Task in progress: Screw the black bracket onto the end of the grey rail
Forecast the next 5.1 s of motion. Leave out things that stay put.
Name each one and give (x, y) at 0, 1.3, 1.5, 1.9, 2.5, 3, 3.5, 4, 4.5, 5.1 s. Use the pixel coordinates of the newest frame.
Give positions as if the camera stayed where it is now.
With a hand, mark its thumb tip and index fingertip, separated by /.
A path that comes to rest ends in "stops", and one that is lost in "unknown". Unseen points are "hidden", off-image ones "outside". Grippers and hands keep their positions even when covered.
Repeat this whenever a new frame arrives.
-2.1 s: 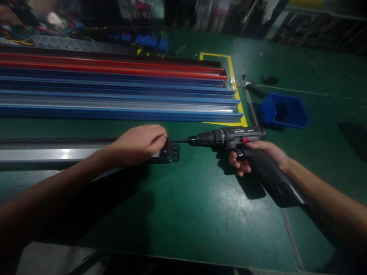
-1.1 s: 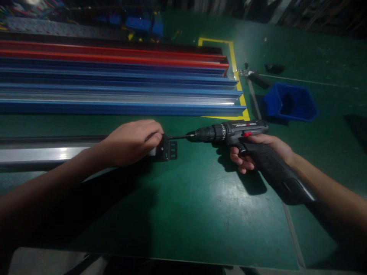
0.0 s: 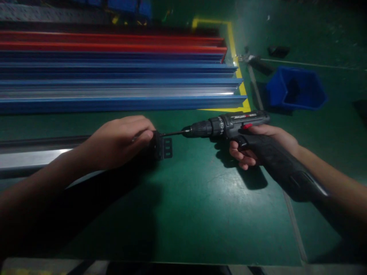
right hand: (249, 127)/(235, 145) (248, 125)/(235, 145) (249, 125)/(236, 145) (249, 126)/(235, 145) (248, 125)/(235, 145) (250, 127)/(235, 146) (252, 130)/(236, 146) (253, 134)/(235, 147) (255, 141)/(235, 148) (254, 142)/(233, 150)

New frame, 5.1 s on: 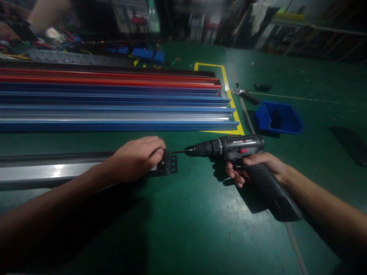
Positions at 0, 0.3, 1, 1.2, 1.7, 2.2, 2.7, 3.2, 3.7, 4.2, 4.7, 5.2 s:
black cordless drill: (245, 158) (248, 160) (247, 161) (247, 161) (248, 162) (248, 165) (248, 164) (247, 163) stops
right hand: (246, 161)/(230, 167) (247, 164)/(234, 169) (245, 165)/(237, 172) (244, 165)/(236, 172) (244, 165)/(235, 172) (243, 166)/(236, 173) (244, 165)/(234, 173) (243, 163)/(233, 169) stops

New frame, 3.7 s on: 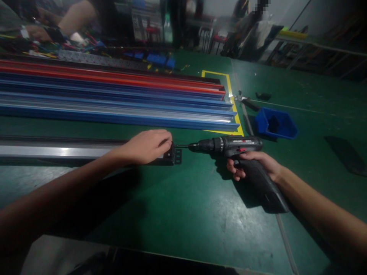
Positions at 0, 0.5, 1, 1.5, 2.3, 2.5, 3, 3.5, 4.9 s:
right hand: (241, 156)/(232, 164) (241, 156)/(231, 163) (241, 155)/(231, 163) (241, 154)/(231, 162) (241, 153)/(231, 162) (242, 152)/(231, 162) (240, 152)/(230, 160) stops

